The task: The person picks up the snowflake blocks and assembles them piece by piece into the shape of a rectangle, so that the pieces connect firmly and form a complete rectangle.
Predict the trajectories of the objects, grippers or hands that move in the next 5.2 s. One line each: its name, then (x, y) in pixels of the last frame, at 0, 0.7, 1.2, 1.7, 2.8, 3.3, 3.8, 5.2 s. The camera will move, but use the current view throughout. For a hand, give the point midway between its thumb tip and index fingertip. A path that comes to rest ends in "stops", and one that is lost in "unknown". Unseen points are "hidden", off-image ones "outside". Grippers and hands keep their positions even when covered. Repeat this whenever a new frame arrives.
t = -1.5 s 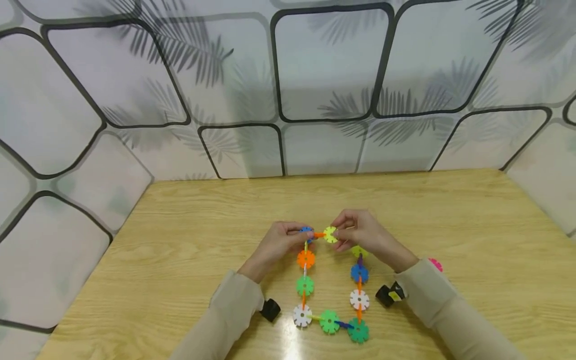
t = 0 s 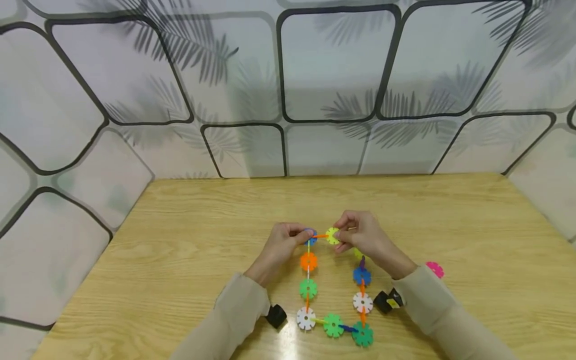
pink snowflake block: (435, 270) (435, 270) (435, 270) (435, 270) (435, 270) (436, 270) (436, 269) (353, 231)
right hand: (334, 233) (332, 233) (333, 231) (336, 228) (413, 232) (430, 261) (431, 271) (353, 231)

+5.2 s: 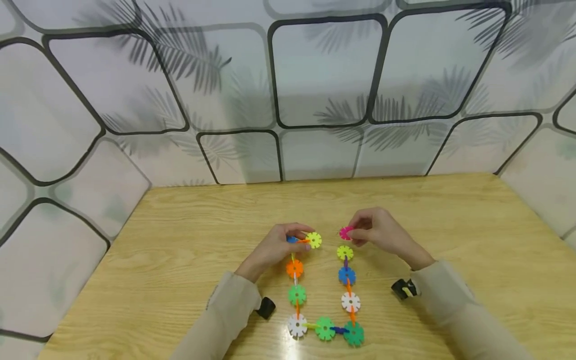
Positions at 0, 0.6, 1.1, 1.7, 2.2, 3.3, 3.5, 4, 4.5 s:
pink snowflake block: (347, 233) (334, 232) (330, 235) (328, 236) (328, 236) (326, 239) (325, 239) stops
right hand: (348, 233) (337, 234) (334, 237) (331, 239) (330, 240) (342, 238) (344, 244) (341, 245) (340, 244)

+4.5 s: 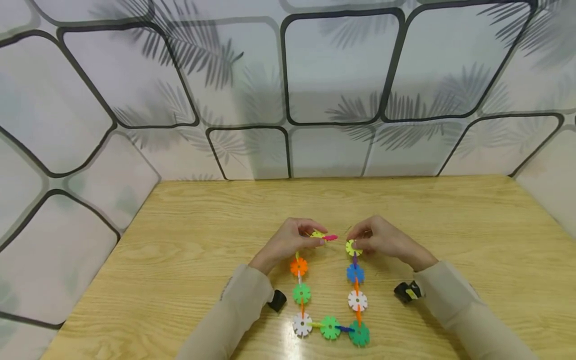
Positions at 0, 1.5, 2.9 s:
multicolored snowflake block frame: (328, 287) (331, 286) (344, 235)
pink snowflake block: (330, 237) (337, 239) (378, 222)
left hand: (326, 238) (333, 240) (304, 225)
right hand: (348, 244) (347, 235) (381, 228)

